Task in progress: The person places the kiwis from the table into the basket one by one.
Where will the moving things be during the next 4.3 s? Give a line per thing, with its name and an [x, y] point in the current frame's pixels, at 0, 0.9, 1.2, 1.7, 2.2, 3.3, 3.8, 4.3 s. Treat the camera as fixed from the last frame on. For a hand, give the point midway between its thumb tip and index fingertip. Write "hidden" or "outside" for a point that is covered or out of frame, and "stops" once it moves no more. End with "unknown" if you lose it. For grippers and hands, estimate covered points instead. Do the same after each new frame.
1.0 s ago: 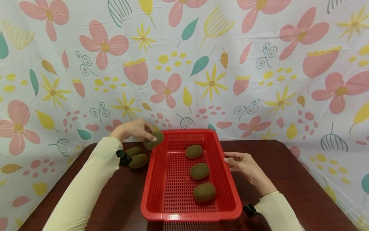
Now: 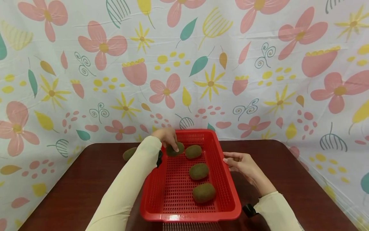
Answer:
brown kiwi: [175, 150] [176, 160] stops
left hand: [183, 148] [183, 156] [182, 157] [181, 157] [180, 148] [142, 145] [138, 150] [138, 150]

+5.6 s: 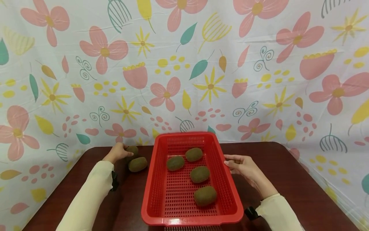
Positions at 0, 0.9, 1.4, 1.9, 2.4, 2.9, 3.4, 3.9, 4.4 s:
brown kiwi: [131, 152] [135, 144] [145, 142] [159, 140] [177, 148] [184, 165] [182, 180] [180, 192] [180, 197]
left hand: [136, 151] [143, 141] [153, 139] [168, 139] [186, 146] [194, 164] [190, 179] [190, 192] [190, 196]

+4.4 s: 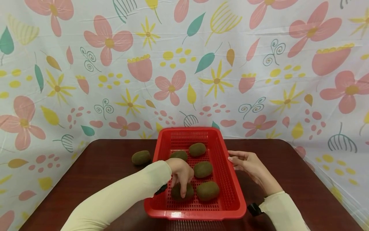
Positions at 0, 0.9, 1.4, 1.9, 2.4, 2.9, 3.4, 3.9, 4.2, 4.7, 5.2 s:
brown kiwi: [141, 158] [141, 158] [141, 158] [141, 158] [141, 158] [141, 158] [141, 157] [140, 157] [141, 152] [144, 141] [153, 128]
left hand: [192, 192] [196, 168] [181, 142] [152, 138] [146, 146] [147, 154] [147, 158] [147, 157] [147, 152] [150, 139] [160, 127]

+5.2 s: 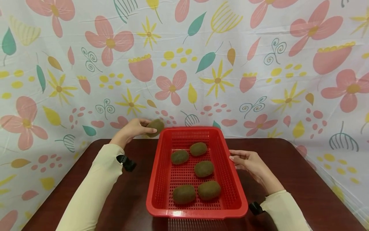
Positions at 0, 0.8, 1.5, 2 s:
brown kiwi: [155, 128] [184, 140] [184, 159] [185, 165]
left hand: [161, 127] [190, 139] [191, 159] [192, 159]

